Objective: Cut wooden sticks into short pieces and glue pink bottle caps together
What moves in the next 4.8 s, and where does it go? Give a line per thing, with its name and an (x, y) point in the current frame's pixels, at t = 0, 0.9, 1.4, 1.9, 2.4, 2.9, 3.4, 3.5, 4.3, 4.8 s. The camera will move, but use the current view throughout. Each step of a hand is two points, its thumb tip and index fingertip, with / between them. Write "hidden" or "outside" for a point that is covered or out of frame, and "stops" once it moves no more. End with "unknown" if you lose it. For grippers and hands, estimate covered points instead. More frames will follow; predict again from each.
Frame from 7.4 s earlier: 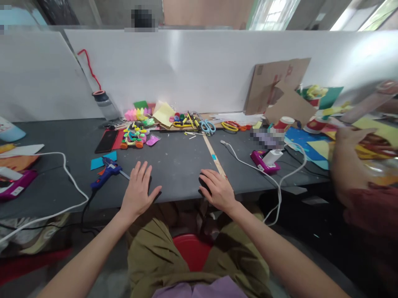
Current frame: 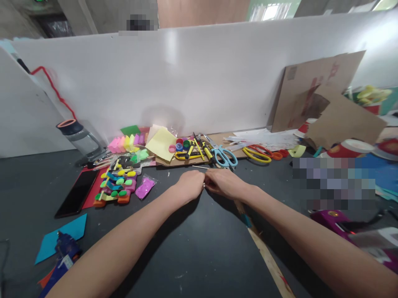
left hand: (206, 188)/(203, 183) (201, 203)/(197, 207) (193, 207)/(194, 214) (190, 215)/(190, 223) (188, 213)/(189, 221) (188, 209)/(192, 223) (187, 216)/(192, 221) (188, 216)/(191, 223) (181, 209)/(182, 217) (166, 205)/(169, 208)
right hand: (204, 186)/(207, 183) (202, 204)/(207, 203) (191, 204)/(190, 209) (185, 213)/(188, 218) (183, 211)/(186, 215) (180, 199)/(187, 204) (181, 195)/(190, 205) (181, 197)/(190, 207) (175, 203)/(183, 209) (197, 179)/(198, 178)

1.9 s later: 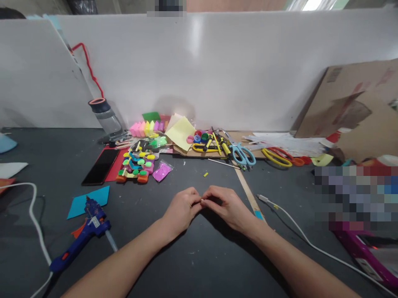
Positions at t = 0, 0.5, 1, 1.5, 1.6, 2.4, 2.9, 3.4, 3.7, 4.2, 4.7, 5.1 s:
pink bottle cap: (190, 139) (190, 139) (190, 139) (190, 139) (190, 139) (190, 139) (190, 139) (190, 139) (190, 139) (188, 141) (182, 180) (178, 172)
short wooden stick: hidden hidden (202, 194) (204, 196) (203, 196) (195, 193) (191, 191) (187, 188) stops
short wooden stick: hidden hidden hidden hidden hidden hidden (191, 188) (187, 178) stops
left hand: (205, 203)/(205, 210) (204, 201)/(204, 209) (207, 197)/(209, 210) (206, 202)/(209, 208) (207, 202)/(209, 209) (198, 196)/(197, 204) (182, 191)/(184, 194) (187, 190)/(187, 193) (188, 190)/(190, 189) (188, 182)/(191, 176) (183, 169)/(184, 174) (182, 168)/(180, 167)
right hand: (203, 200)/(204, 205) (202, 197)/(203, 202) (202, 185)/(206, 192) (200, 183)/(207, 194) (200, 185)/(207, 196) (194, 189)/(200, 197) (215, 171)/(216, 171) (207, 149)/(207, 144) (202, 142)/(203, 138) (185, 144)/(187, 141) (193, 136)/(197, 135) (192, 133)/(195, 130)

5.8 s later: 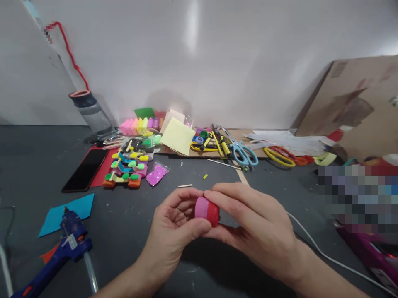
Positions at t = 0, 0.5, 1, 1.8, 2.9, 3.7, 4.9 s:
pink bottle cap: (201, 209) (204, 216) (202, 214) (198, 200) (188, 187) (194, 198) (201, 216)
red bottle cap: (213, 214) (216, 222) (214, 221) (217, 201) (196, 134) stops
purple bottle cap: (199, 131) (199, 131) (199, 131) (199, 131) (201, 126) (197, 199) (207, 209)
left hand: (214, 220)/(203, 196) (216, 230)/(205, 203) (216, 231)/(204, 202) (203, 201)/(212, 195) (191, 182)/(192, 185) (201, 198)/(198, 190) (213, 229)/(206, 200)
right hand: (205, 227)/(205, 198) (212, 244)/(207, 205) (209, 230)/(201, 202) (206, 209)/(201, 187) (199, 123)/(202, 122) (210, 206)/(196, 191) (217, 227)/(211, 207)

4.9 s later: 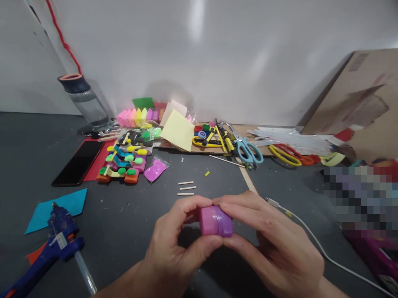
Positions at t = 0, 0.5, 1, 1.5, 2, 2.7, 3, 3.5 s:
pink bottle cap: (206, 221) (207, 222) (202, 209) (197, 203) hidden hidden hidden hidden
purple bottle cap: (223, 222) (223, 223) (214, 212) (208, 204) (186, 201) (168, 198) stops
yellow paper sheet: (178, 130) (178, 130) (178, 130) (178, 130) (178, 130) (178, 130) (178, 130) (180, 114)
left hand: (219, 236)/(213, 203) (219, 238)/(212, 206) (217, 220)/(214, 199) (208, 210)/(210, 192) (150, 207)/(165, 197) (173, 208)/(180, 195) (177, 208)/(179, 195) (177, 204)/(178, 197)
right hand: (226, 235)/(220, 212) (223, 234)/(219, 213) (218, 221)/(212, 203) (213, 212)/(210, 186) (210, 201)/(202, 191) (156, 133)/(155, 124) (162, 129)/(160, 122) (153, 122)/(156, 121)

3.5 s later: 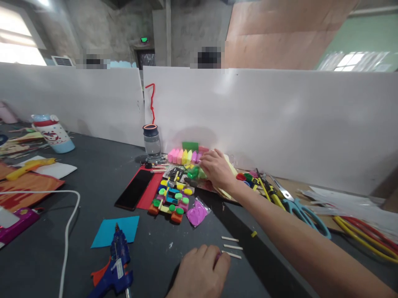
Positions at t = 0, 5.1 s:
purple bottle cap: (218, 257) outside
yellow paper sheet: (231, 169) outside
green clay packet: (197, 173) (221, 155)
left hand: (222, 268)/(225, 260) outside
right hand: (199, 167)/(201, 166) outside

